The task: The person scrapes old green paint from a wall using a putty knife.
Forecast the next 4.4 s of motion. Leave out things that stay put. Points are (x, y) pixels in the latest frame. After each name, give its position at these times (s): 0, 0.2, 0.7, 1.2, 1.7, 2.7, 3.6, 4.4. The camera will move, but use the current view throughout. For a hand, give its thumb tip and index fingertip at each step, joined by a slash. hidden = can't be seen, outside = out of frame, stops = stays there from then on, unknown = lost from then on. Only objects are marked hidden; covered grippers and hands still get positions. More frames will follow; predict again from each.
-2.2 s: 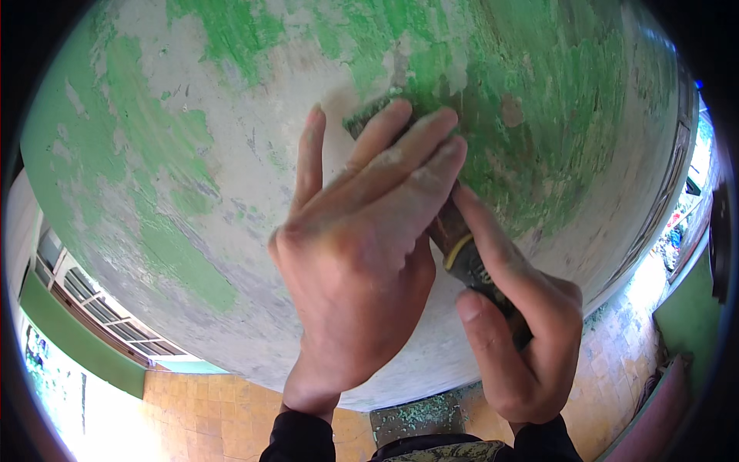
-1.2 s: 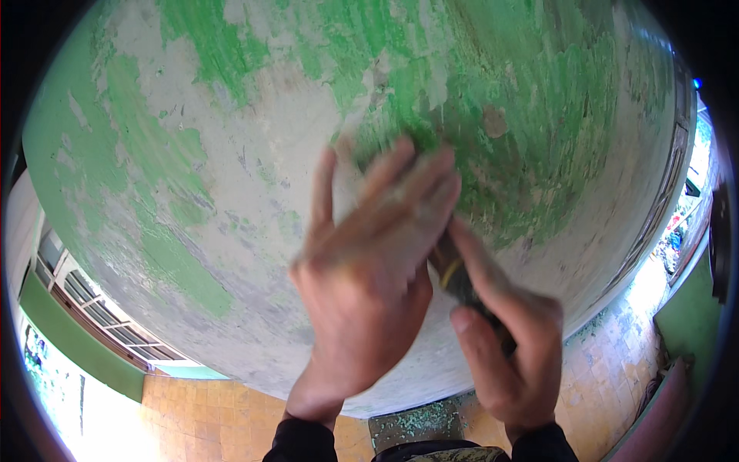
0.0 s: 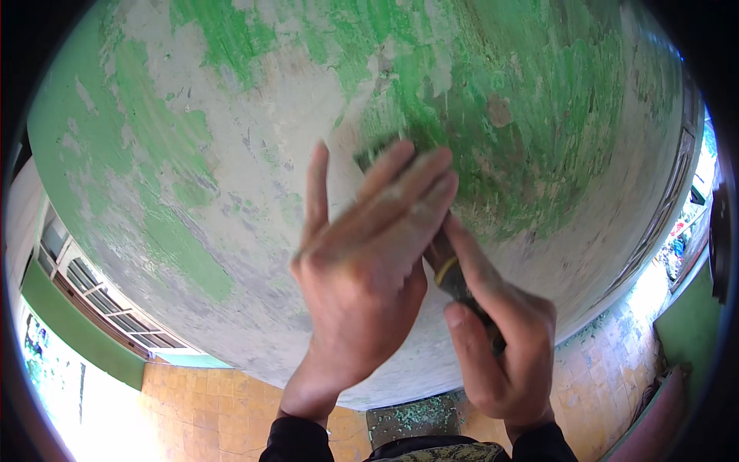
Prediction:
putty knife with black and yellow handle: (439, 254) (444, 215) (433, 233) (432, 244) (429, 244) (416, 225) (441, 258) (450, 252)
left hand: (403, 208)/(454, 181) (406, 167)/(468, 134) (393, 183)/(444, 158) (396, 198)/(451, 167) (389, 185)/(455, 161) (383, 170)/(449, 144) (423, 203)/(470, 186) (418, 195)/(468, 179)
right hand: (460, 313)/(456, 225) (470, 291)/(459, 195) (463, 299)/(460, 194) (459, 302)/(452, 206) (454, 302)/(452, 209) (448, 298)/(440, 199) (458, 318)/(456, 236) (475, 317)/(462, 227)

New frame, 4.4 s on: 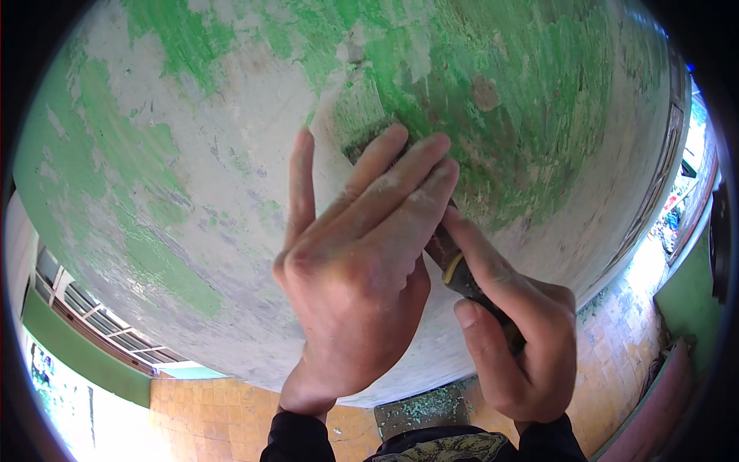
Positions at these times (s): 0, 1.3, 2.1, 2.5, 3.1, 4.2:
putty knife with black and yellow handle: (442, 249) (428, 253) (422, 221) (423, 249) (451, 356) (421, 291)
left hand: (404, 192)/(456, 170) (396, 201)/(449, 176) (387, 157)/(446, 143) (381, 178)/(440, 158) (431, 349)/(453, 333) (414, 273)/(439, 233)
right hand: (474, 316)/(453, 222) (460, 314)/(445, 225) (457, 294)/(437, 188) (453, 305)/(441, 205) (471, 383)/(465, 335) (426, 361)/(429, 279)

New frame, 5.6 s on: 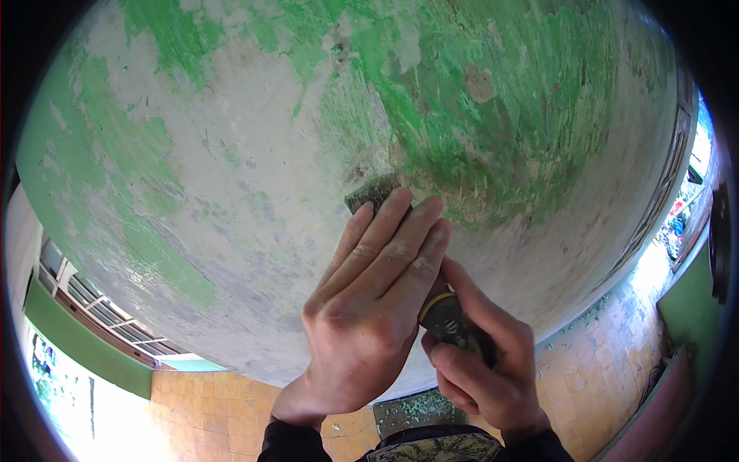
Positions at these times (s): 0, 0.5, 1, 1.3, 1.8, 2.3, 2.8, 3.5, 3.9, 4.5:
putty knife with black and yellow handle: (431, 286) (428, 282) (425, 281) (429, 281) (433, 282) (431, 274) (432, 274) (438, 285) (455, 290) (460, 288)
left hand: (419, 269)/(437, 227) (414, 258)/(440, 220) (411, 257)/(438, 220) (418, 259)/(437, 220) (422, 264)/(434, 221) (423, 256)/(436, 211) (425, 246)/(448, 210) (426, 250)/(454, 218) (438, 270)/(449, 228) (444, 271)/(460, 227)
right hand: (438, 354)/(435, 268) (437, 345)/(432, 261) (433, 342)/(430, 253) (436, 342)/(433, 256) (435, 343)/(434, 262) (434, 337)/(434, 249) (436, 337)/(436, 253) (439, 343)/(437, 260) (465, 364)/(454, 270) (465, 350)/(455, 269)

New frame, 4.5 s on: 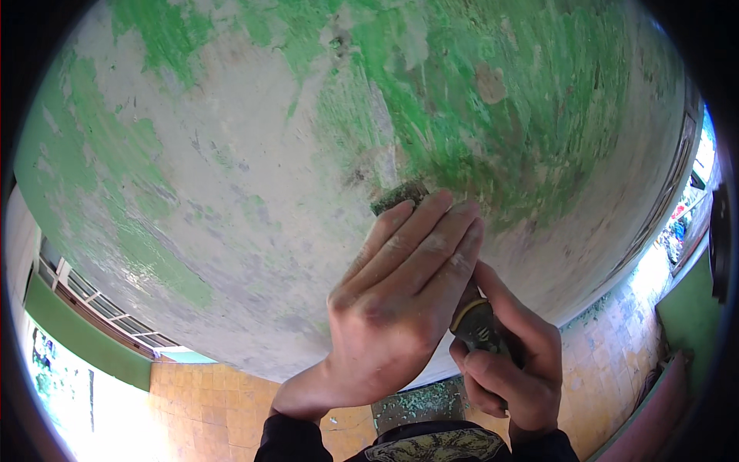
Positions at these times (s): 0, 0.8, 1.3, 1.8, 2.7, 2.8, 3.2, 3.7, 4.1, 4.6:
putty knife with black and yellow handle: (463, 291) (456, 297) (460, 300) (456, 287) (452, 286) (459, 279) (461, 258) (500, 306) (434, 275) (429, 283)
left hand: (448, 273)/(465, 230) (440, 271)/(467, 234) (448, 278)/(473, 243) (444, 264)/(464, 224) (444, 267)/(464, 228) (442, 250)/(473, 213) (447, 229)/(476, 197) (435, 351)/(436, 301) (447, 232)/(481, 251) (415, 204)/(474, 243)
right hand: (467, 354)/(458, 270) (460, 356)/(454, 272) (459, 357)/(457, 281) (457, 351)/(456, 271) (463, 347)/(462, 261) (463, 342)/(463, 256) (458, 326)/(462, 237) (500, 349)/(505, 299) (449, 318)/(445, 260) (437, 335)/(438, 259)

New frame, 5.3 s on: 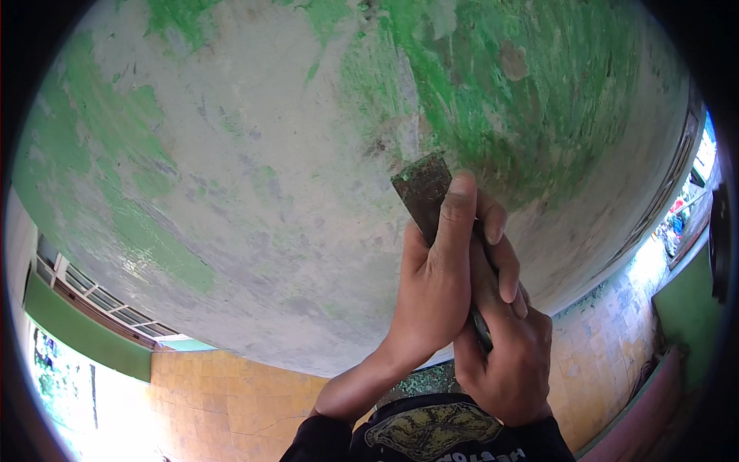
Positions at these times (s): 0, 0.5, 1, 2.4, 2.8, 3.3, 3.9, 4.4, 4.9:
putty knife with black and yellow handle: (455, 254) (458, 257) (452, 246) (464, 275) (461, 258) (461, 244) (465, 234) (457, 227) (466, 220)
left hand: (452, 167)/(493, 230) (448, 164)/(489, 226) (450, 148)/(496, 219) (400, 248)/(431, 188) (401, 233)/(435, 173) (402, 220)/(454, 161) (420, 200)/(447, 139) (418, 193)/(443, 135) (426, 209)/(448, 146)
right hand: (460, 321)/(460, 251) (465, 321)/(461, 245) (465, 315)/(457, 242) (492, 302)/(439, 233) (483, 289)/(440, 220) (499, 267)/(446, 195) (504, 267)/(441, 194) (489, 267)/(433, 187) (502, 256)/(436, 180)

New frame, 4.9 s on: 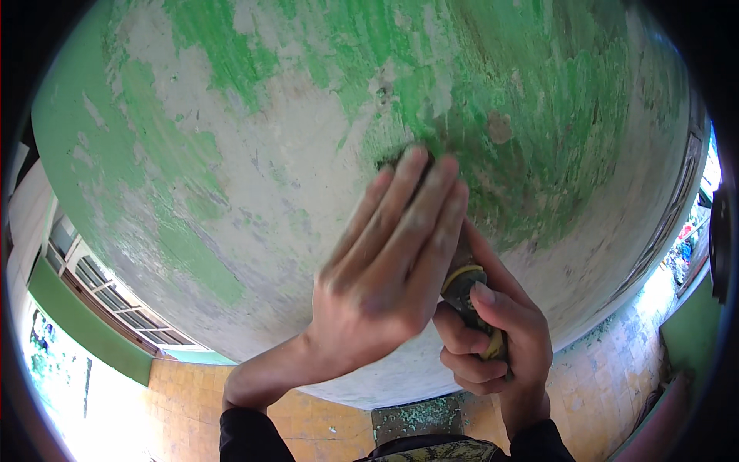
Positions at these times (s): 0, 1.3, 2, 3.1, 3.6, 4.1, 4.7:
putty knife with black and yellow handle: (457, 256) (462, 259) (454, 256) (423, 199) (404, 220) (410, 225) (416, 194)
left hand: (426, 247)/(444, 196) (427, 231)/(457, 187) (423, 207)/(453, 164) (389, 164)/(425, 123) (365, 182)/(406, 141) (377, 162)/(413, 120) (384, 167)/(415, 128)
right hand: (482, 285)/(436, 222) (486, 291)/(435, 225) (469, 272)/(430, 205) (450, 230)/(411, 163) (431, 253)/(392, 180) (430, 239)/(399, 162) (447, 238)/(403, 162)

